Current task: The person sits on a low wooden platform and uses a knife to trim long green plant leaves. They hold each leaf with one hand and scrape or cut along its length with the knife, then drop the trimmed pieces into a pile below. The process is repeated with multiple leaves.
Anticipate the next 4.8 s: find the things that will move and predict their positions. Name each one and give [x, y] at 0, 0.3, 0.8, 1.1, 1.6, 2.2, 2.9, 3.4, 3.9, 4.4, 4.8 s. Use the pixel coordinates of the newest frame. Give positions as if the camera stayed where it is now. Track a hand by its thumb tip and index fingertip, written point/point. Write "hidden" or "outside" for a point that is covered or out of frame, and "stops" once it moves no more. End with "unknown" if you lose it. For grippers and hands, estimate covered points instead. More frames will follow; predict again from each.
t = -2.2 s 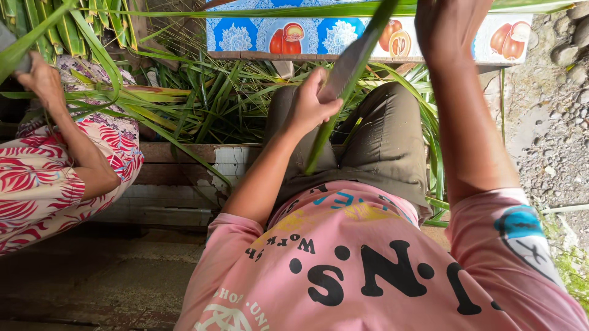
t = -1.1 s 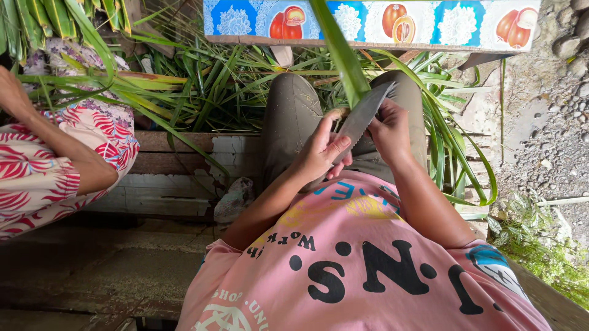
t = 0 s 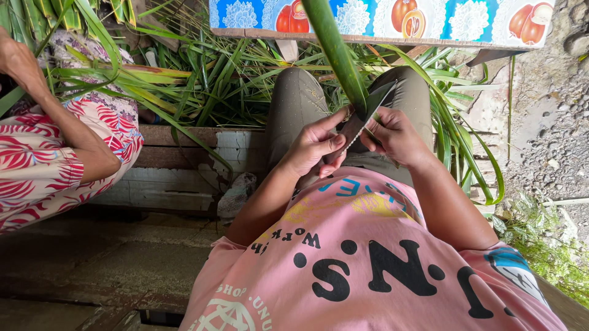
left hand: [343, 139]/[349, 107] [346, 126]/[349, 96] [329, 102]/[323, 72] [356, 115]/[350, 84] [355, 110]/[351, 83] [338, 100]/[329, 72] [351, 105]/[342, 76] [326, 93]/[322, 80] [339, 109]/[332, 72] [271, 92]/[262, 66] [354, 126]/[355, 100]
right hand: [363, 120]/[363, 134] [365, 122]/[363, 131] [376, 125]/[377, 131] [367, 105]/[371, 109] [367, 102]/[371, 109] [380, 111]/[382, 116] [369, 92]/[368, 101] [424, 111]/[420, 116] [457, 95]/[454, 98] [433, 128]/[426, 124] [381, 120]/[376, 117]

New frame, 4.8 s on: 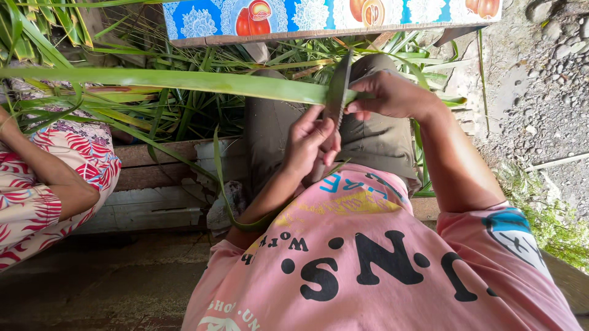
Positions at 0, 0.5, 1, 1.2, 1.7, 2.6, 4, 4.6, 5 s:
left hand: [326, 121]/[324, 96] [309, 113]/[308, 91] [337, 137]/[334, 97] [337, 137]/[335, 98] [334, 122]/[336, 96] [290, 96]/[285, 72] [316, 98]/[308, 74] [319, 95]/[315, 71] [318, 95]/[315, 70]
right hand: [352, 112]/[347, 110] [366, 112]/[360, 111] [364, 106]/[375, 112] [366, 109]/[376, 116] [352, 103]/[351, 111] [366, 126]/[361, 130] [337, 91]/[335, 92] [333, 83]/[331, 85] [336, 77]/[333, 81]

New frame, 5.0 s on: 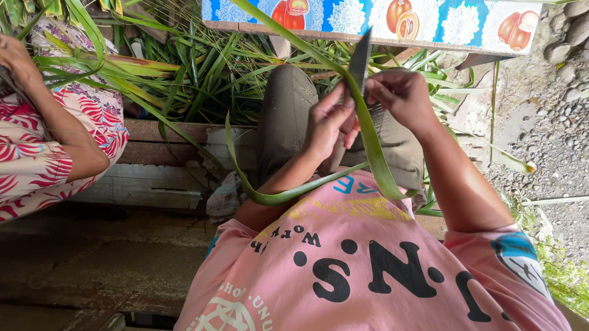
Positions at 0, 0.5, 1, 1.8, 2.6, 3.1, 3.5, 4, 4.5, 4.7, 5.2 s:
left hand: [349, 98]/[350, 72] [319, 84]/[318, 61] [329, 85]/[332, 60] [335, 93]/[328, 59] [271, 114]/[282, 94] [346, 92]/[345, 55] [329, 90]/[317, 50] [342, 105]/[332, 62] [244, 71]/[227, 47] [322, 98]/[311, 68] [294, 80]/[277, 52]
right hand: [367, 83]/[364, 86] [392, 85]/[390, 87] [373, 80]/[371, 83] [350, 74]/[346, 80] [407, 55]/[404, 60] [372, 80]/[369, 90] [382, 85]/[378, 86] [361, 76]/[355, 84] [388, 106]/[382, 105] [364, 104]/[359, 108] [372, 122]/[370, 92]

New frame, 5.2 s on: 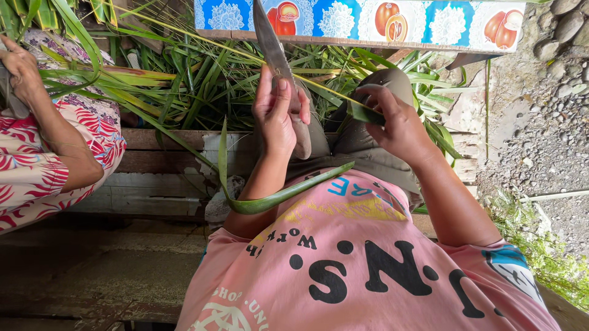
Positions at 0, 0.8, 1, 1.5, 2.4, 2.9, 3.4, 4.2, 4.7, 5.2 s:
left hand: [285, 84]/[268, 58] [327, 106]/[323, 76] [320, 103]/[316, 74] [289, 86]/[281, 59] [318, 103]/[311, 71] [343, 119]/[339, 87] [326, 106]/[319, 73] [291, 91]/[277, 61] [333, 110]/[323, 76] [319, 103]/[311, 68]
right hand: [363, 123]/[360, 94] [364, 116]/[357, 115] [369, 122]/[364, 121] [387, 128]/[383, 124] [378, 137]/[372, 139] [359, 109]/[358, 120] [370, 115]/[363, 113] [381, 114]/[377, 115] [344, 81]/[340, 87] [338, 83]/[339, 86]

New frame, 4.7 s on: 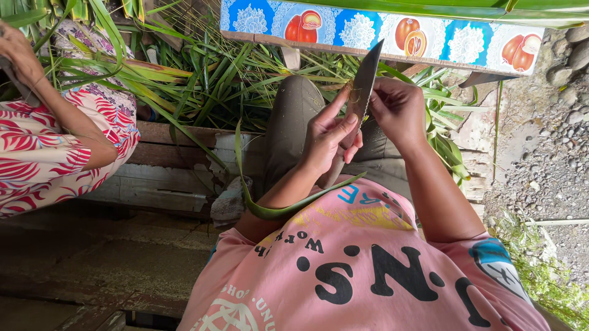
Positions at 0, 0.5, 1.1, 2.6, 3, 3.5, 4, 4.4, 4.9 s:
left hand: [354, 117]/[347, 84] [341, 109]/[335, 74] [349, 122]/[348, 83] [331, 103]/[326, 70] [317, 106]/[306, 71] [334, 104]/[332, 72] [352, 110]/[347, 79] [366, 126]/[365, 85] [361, 129]/[366, 93]
right hand: [366, 90]/[361, 95] [361, 91]/[362, 94] [363, 97]/[363, 107] [360, 96]/[358, 102] [495, 51]/[481, 52] [509, 115]/[496, 115] [390, 114]/[390, 101] [375, 102]/[371, 115] [379, 105]/[376, 114]

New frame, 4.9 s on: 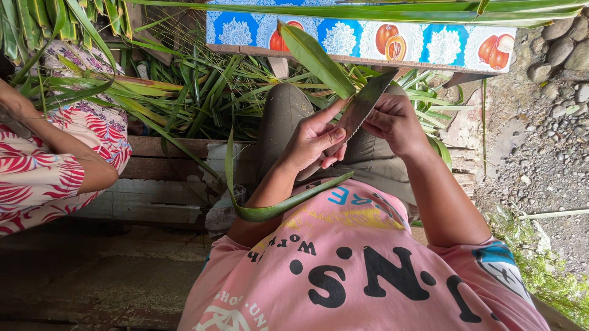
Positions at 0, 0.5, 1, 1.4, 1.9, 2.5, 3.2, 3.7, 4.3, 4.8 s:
left hand: [343, 131]/[346, 96] [319, 108]/[319, 79] [326, 109]/[318, 76] [329, 114]/[326, 84] [313, 107]/[310, 75] [353, 131]/[355, 100] [302, 98]/[296, 72] [315, 96]/[302, 67] [327, 107]/[318, 74] [334, 110]/[336, 89]
right hand: [359, 107]/[357, 115] [369, 125]/[367, 137] [368, 120]/[366, 133] [395, 124]/[390, 118] [394, 121]/[386, 126] [370, 111]/[364, 121] [370, 136]/[366, 145] [372, 135]/[366, 140] [383, 113]/[376, 114] [363, 121]/[359, 118]

